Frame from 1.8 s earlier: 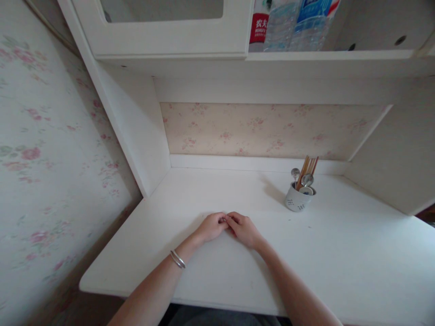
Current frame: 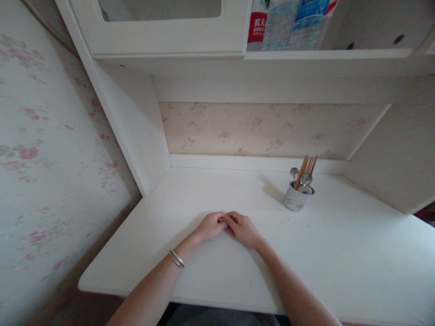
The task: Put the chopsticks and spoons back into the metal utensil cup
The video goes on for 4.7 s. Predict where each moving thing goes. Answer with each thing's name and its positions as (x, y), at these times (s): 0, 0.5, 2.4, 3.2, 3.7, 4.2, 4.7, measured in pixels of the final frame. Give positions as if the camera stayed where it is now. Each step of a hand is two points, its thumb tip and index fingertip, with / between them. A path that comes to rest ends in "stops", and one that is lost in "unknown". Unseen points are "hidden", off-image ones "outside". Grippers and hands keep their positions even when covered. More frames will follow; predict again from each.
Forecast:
metal utensil cup: (298, 197) (298, 197) hidden (224, 213) (228, 208) stops
bunch of wooden chopsticks and spoons: (304, 174) (304, 174) hidden (205, 197) (207, 203) stops
left hand: (227, 223)/(231, 224) (228, 223)/(232, 224) (224, 209)/(223, 204) (220, 205)/(219, 202) (219, 213)/(222, 204) (215, 201)/(220, 200) (215, 202)/(218, 198)

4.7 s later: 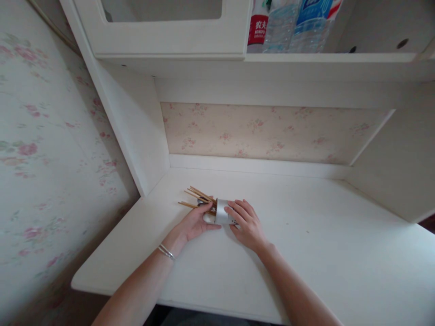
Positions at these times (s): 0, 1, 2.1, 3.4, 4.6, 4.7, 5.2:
metal utensil cup: (226, 212) (234, 206) (237, 204) (235, 204) (239, 203) stops
bunch of wooden chopsticks and spoons: (203, 204) (192, 197) (201, 181) (199, 182) (197, 180) stops
left hand: (212, 204)/(215, 200) (197, 194)/(196, 193) (196, 173)/(195, 173) (198, 179)/(193, 181) (195, 179)/(191, 181) (194, 181)/(191, 183) (190, 178)/(189, 177)
right hand: (235, 221)/(224, 209) (240, 216)/(236, 200) (241, 215)/(240, 197) (238, 216)/(238, 197) (238, 223)/(241, 201) (238, 222)/(240, 200) (236, 221)/(245, 204)

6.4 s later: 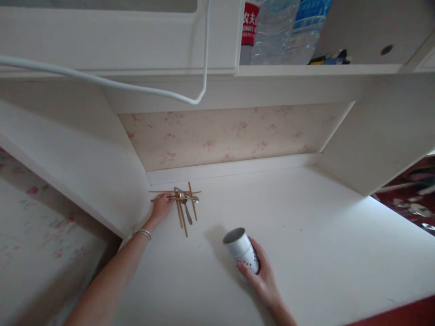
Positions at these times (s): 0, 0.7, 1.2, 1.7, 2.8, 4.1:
metal utensil cup: (242, 251) (216, 198) (213, 180) stops
left hand: (173, 198)/(172, 195) (170, 258)/(167, 256) (179, 255)/(178, 255) (215, 234)/(213, 234) (231, 231)/(235, 242) (231, 232)/(234, 241)
right hand: (240, 263)/(246, 240) (213, 209)/(221, 194) (210, 188)/(217, 176) (228, 213)/(225, 210) (234, 236)/(230, 245) (235, 237)/(229, 245)

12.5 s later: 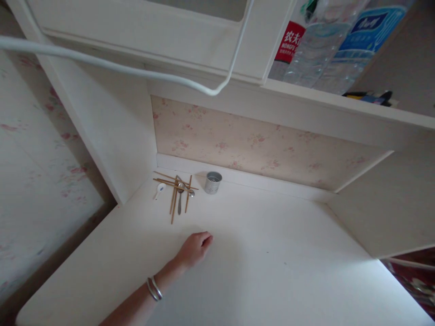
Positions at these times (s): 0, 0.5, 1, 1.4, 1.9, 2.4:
bunch of wooden chopsticks and spoons: (177, 190) (178, 192) (177, 195) (172, 214) (172, 215) (158, 230)
left hand: (211, 236)/(209, 247) (197, 188)/(192, 179) (193, 194)/(188, 188) (189, 212)/(186, 201) (191, 215)/(188, 205) (178, 233)/(178, 223)

